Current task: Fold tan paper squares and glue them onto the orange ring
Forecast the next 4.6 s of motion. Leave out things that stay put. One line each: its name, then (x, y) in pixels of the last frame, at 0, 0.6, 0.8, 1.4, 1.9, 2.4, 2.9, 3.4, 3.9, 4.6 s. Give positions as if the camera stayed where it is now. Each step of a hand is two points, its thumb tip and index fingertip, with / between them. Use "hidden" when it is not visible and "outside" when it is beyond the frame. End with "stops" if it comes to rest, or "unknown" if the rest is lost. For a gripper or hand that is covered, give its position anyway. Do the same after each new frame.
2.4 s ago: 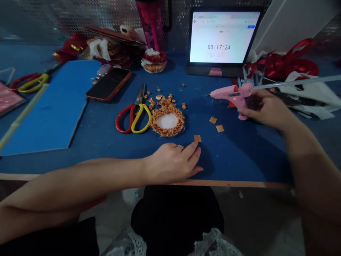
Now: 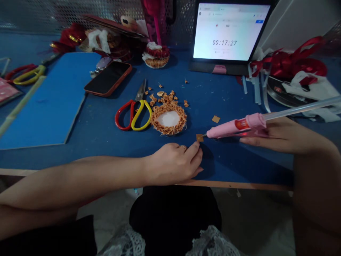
pink hot glue gun: (242, 127) (240, 131) (238, 130) (228, 127) (226, 127) (235, 104) (240, 92) stops
right hand: (245, 142)/(244, 139) (244, 146)/(233, 138) (245, 146)/(237, 133) (240, 142)/(229, 134) (239, 142)/(241, 120) unknown

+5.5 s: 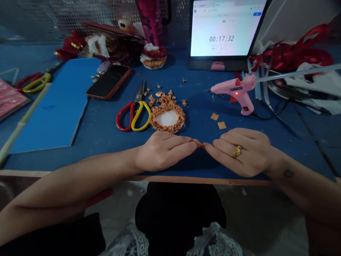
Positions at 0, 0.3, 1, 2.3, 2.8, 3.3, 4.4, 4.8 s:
left hand: (191, 151)/(197, 148) (190, 151)/(196, 149) (191, 149)/(196, 147) (191, 147)/(196, 145) (190, 147)/(200, 146) (191, 145)/(202, 143) (193, 145)/(194, 148) (192, 149)/(190, 154)
right hand: (213, 147)/(209, 149) (214, 149)/(208, 150) (204, 144)/(202, 140) (206, 143)/(203, 146) (205, 144)/(201, 145) (205, 148)/(198, 148) (204, 145)/(198, 143) (202, 148)/(199, 151)

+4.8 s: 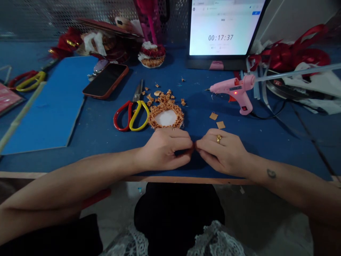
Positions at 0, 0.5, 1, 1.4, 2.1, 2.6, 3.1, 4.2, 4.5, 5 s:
tan paper square: (194, 145) (196, 145) (196, 145) (196, 143) (197, 140) (196, 141) (199, 140) (157, 82) (158, 85) (158, 85)
left hand: (191, 149)/(189, 154) (193, 151)/(192, 155) (192, 149)/(190, 155) (194, 153)/(188, 161) (192, 144)/(195, 143) (191, 145)/(194, 147) (193, 144)/(196, 144) (158, 84)/(156, 88) (150, 80)/(148, 73) (191, 171)/(198, 167)
right hand: (201, 148)/(197, 151) (200, 152)/(198, 150) (201, 150)/(200, 154) (199, 154)/(202, 160) (203, 144)/(200, 143) (202, 146)/(199, 149) (203, 145)/(200, 146) (220, 118)/(218, 120) (224, 117)/(224, 114) (217, 119)/(219, 118)

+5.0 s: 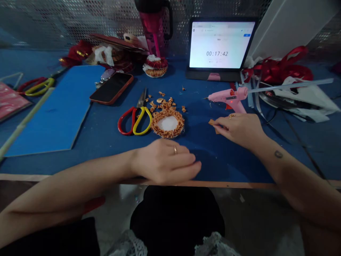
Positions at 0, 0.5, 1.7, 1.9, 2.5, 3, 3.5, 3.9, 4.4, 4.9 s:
pink hot glue gun: (231, 96) (231, 96) (231, 96) (231, 96) (230, 97) (256, 119) (239, 128) stops
tan paper square: (212, 122) (211, 122) (204, 141) stops
left hand: (192, 172)/(199, 168) (193, 179)/(198, 175) (194, 166)/(201, 157) (194, 166)/(202, 155) stops
right hand: (215, 125)/(217, 124) (216, 124)/(215, 124) (225, 132)/(231, 134) (239, 121)/(251, 125) (226, 112)/(229, 108) (253, 136)/(256, 126) (243, 142)/(258, 142) unknown

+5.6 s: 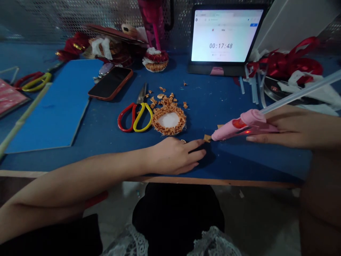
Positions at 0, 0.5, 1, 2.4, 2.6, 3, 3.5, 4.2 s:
pink hot glue gun: (242, 125) (239, 125) (237, 124) hidden hidden (258, 86) (240, 94) (240, 94)

